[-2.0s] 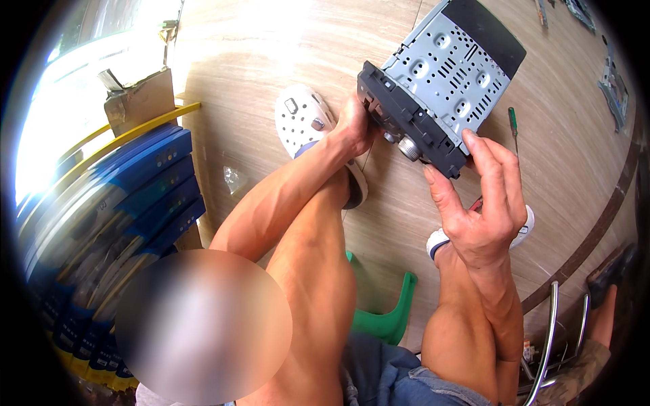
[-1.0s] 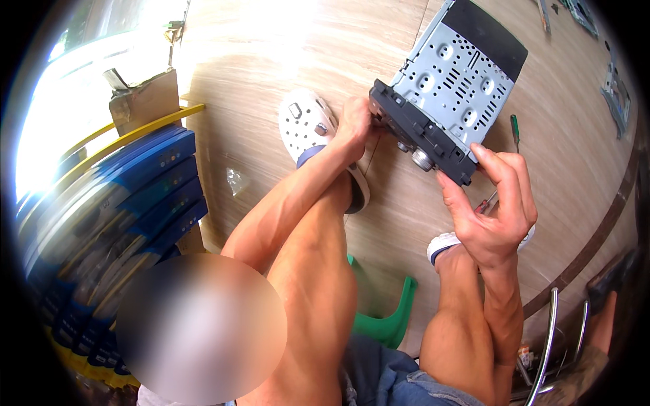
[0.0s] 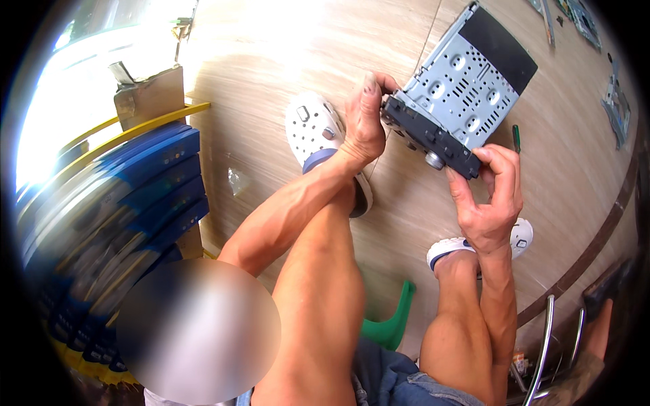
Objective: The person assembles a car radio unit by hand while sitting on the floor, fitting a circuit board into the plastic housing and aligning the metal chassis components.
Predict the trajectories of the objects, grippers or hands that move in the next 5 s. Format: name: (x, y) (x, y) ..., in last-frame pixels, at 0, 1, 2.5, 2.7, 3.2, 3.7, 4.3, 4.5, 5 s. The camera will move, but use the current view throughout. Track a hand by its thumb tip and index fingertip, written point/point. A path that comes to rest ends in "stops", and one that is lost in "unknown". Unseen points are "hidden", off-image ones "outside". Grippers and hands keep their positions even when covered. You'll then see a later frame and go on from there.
car radio with silver metal chassis and black faceplate: (461, 93) (461, 136) (456, 131) (454, 134) (458, 137) (465, 137) (462, 148) (478, 113) (506, 93)
left hand: (361, 76)/(394, 92) (406, 159)/(395, 136) (407, 187)/(385, 138) (399, 188)/(381, 139) (409, 190)/(385, 142) (429, 170)/(390, 140) (506, 66)/(452, 79) (497, 43)/(478, 23) (458, 10)/(457, 32)
right hand: (448, 169)/(477, 147) (449, 220)/(486, 194) (442, 218)/(485, 193) (442, 230)/(482, 196) (445, 229)/(484, 193) (458, 216)/(492, 195) (546, 102)/(524, 133) (553, 67)/(532, 88) (569, 53)/(567, 63)

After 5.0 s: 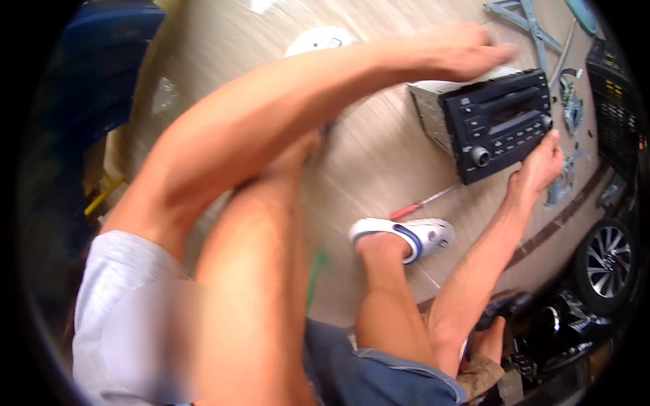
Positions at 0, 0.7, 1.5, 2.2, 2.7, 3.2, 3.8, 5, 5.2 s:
car radio with silver metal chassis and black faceplate: (485, 122) (481, 113) (455, 119) (420, 138) (396, 165) (408, 172) (417, 158) (387, 162) (389, 165)
left hand: (506, 52)/(480, 59) (415, 148)/(449, 83) (445, 125)/(462, 69) (394, 165)/(435, 88) (368, 192)/(428, 129) (370, 188)/(435, 136) (384, 174)/(444, 126) (374, 198)/(423, 151) (374, 207)/(418, 157)
right hand: (551, 125)/(542, 129) (481, 189)/(453, 117) (454, 154)/(474, 61) (408, 238)/(518, 108) (375, 258)/(494, 156) (387, 232)/(502, 174) (390, 237)/(515, 163) (410, 239)/(471, 171) (454, 234)/(459, 162)

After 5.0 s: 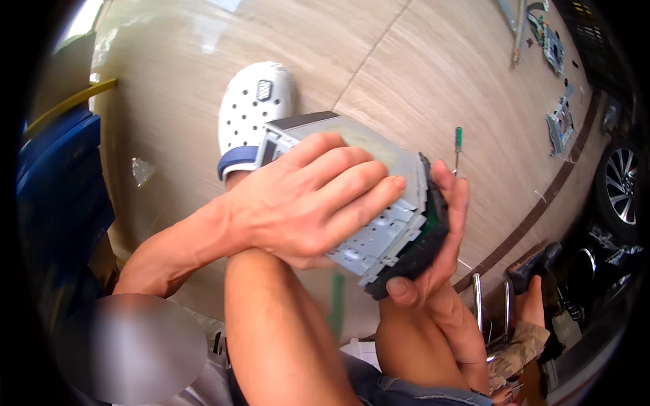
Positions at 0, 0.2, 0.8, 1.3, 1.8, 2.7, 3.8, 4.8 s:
car radio with silver metal chassis and black faceplate: (357, 201) (361, 204) (362, 207) (368, 205) (380, 199) (347, 203) (350, 168) (347, 153)
left hand: (356, 240)/(394, 178) (358, 250)/(392, 185) (339, 248)/(403, 185) (337, 247)/(409, 182) (347, 227)/(430, 168) (319, 230)/(404, 170) (337, 191)/(410, 103) (352, 182)/(402, 61)
right hand: (400, 281)/(462, 174) (449, 265)/(445, 167) (467, 190)/(414, 176) (471, 171)/(433, 177) (476, 149)/(439, 159) (457, 141)/(418, 156) (445, 223)/(470, 109) (382, 222)/(476, 91)

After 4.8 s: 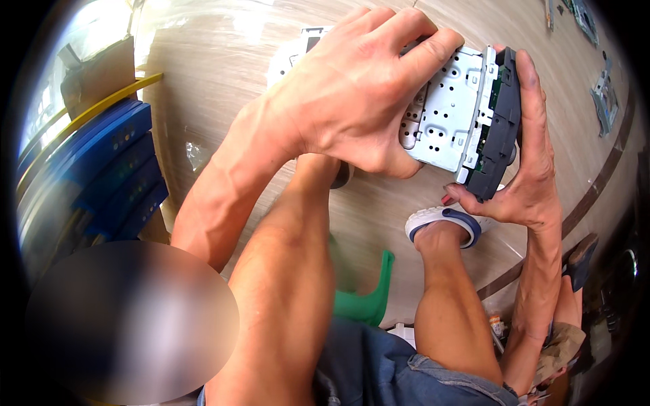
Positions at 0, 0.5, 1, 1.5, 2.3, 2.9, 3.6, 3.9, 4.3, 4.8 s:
car radio with silver metal chassis and black faceplate: (421, 107) (408, 80) (396, 83) (415, 105) (406, 114) (416, 112) (411, 116) (409, 124) (421, 132) (424, 141)
left hand: (427, 134)/(459, 28) (414, 125)/(446, 11) (420, 85)/(416, 8) (444, 33)/(449, 42) (433, 58)/(457, 59) (464, 47)/(457, 59) (444, 40)/(448, 63) (451, 82)/(458, 66) (441, 147)/(447, 81) (427, 180)/(453, 95)
right hand: (452, 179)/(519, 51) (438, 168)/(510, 14) (441, 78)/outside (501, 11)/(458, 8) (483, 107)/(469, 45) (495, 111)/(478, 56) (490, 119)/(470, 56) (490, 146)/(483, 57) (530, 160)/(506, 59) (539, 107)/(502, 73)

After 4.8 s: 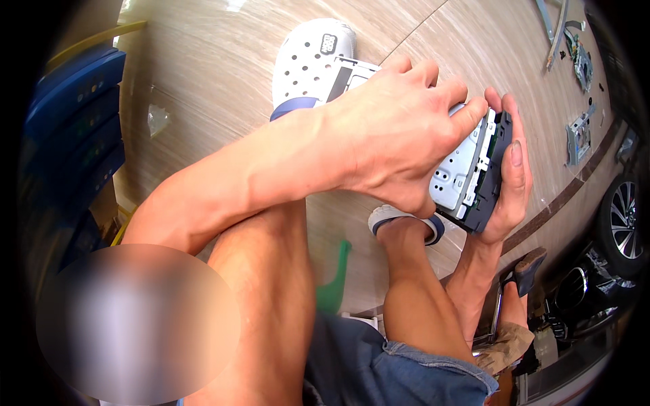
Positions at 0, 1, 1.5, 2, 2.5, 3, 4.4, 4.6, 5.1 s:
car radio with silver metal chassis and black faceplate: (421, 142) (420, 154) (418, 162) (421, 171) (420, 172) (415, 175) (416, 178) (414, 180) (420, 159)
left hand: (419, 180)/(461, 107) (421, 179)/(465, 126) (409, 197)/(477, 128) (396, 205)/(468, 192) (395, 208)/(463, 197) (384, 206)/(462, 200) (380, 207)/(461, 145) (375, 209)/(460, 149) (395, 186)/(470, 120)
right hand: (537, 140)/(505, 98) (513, 137)/(490, 119) (502, 139)/(490, 127) (495, 146)/(486, 135) (490, 152)/(483, 141) (486, 157)/(481, 145) (495, 109)/(457, 126) (494, 111)/(460, 136) (531, 137)/(478, 108)

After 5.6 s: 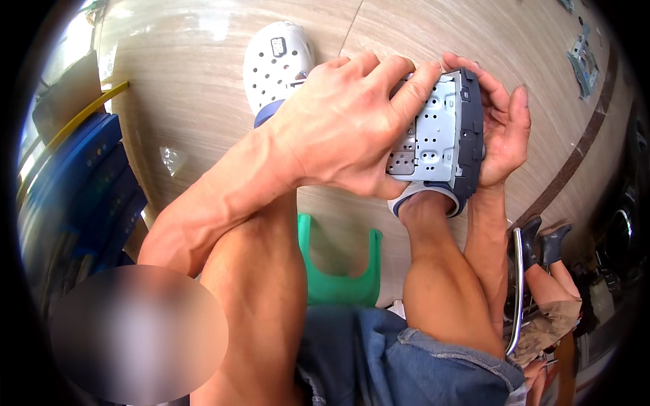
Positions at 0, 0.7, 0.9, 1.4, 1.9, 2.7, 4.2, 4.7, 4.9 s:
car radio with silver metal chassis and black faceplate: (396, 127) (393, 113) (405, 92) (383, 69) (384, 67) (380, 69) (374, 76) stops
left hand: (384, 157)/(431, 63) (384, 147)/(428, 47) (390, 131)/(423, 26) (376, 66)/(344, 9) (339, 22)/(349, 41) (313, 20)/(340, 36) (393, 29)/outside (388, 10)/outside (390, 14)/outside
right hand: (530, 88)/(456, 57) (543, 94)/(478, 52) (558, 73)/(489, 26) (514, 82)/(474, 48) (452, 45)/(471, 25) (497, 33)/(465, 22) (458, 31)/(450, 33) (434, 35)/(439, 30) (445, 28)/(442, 32)

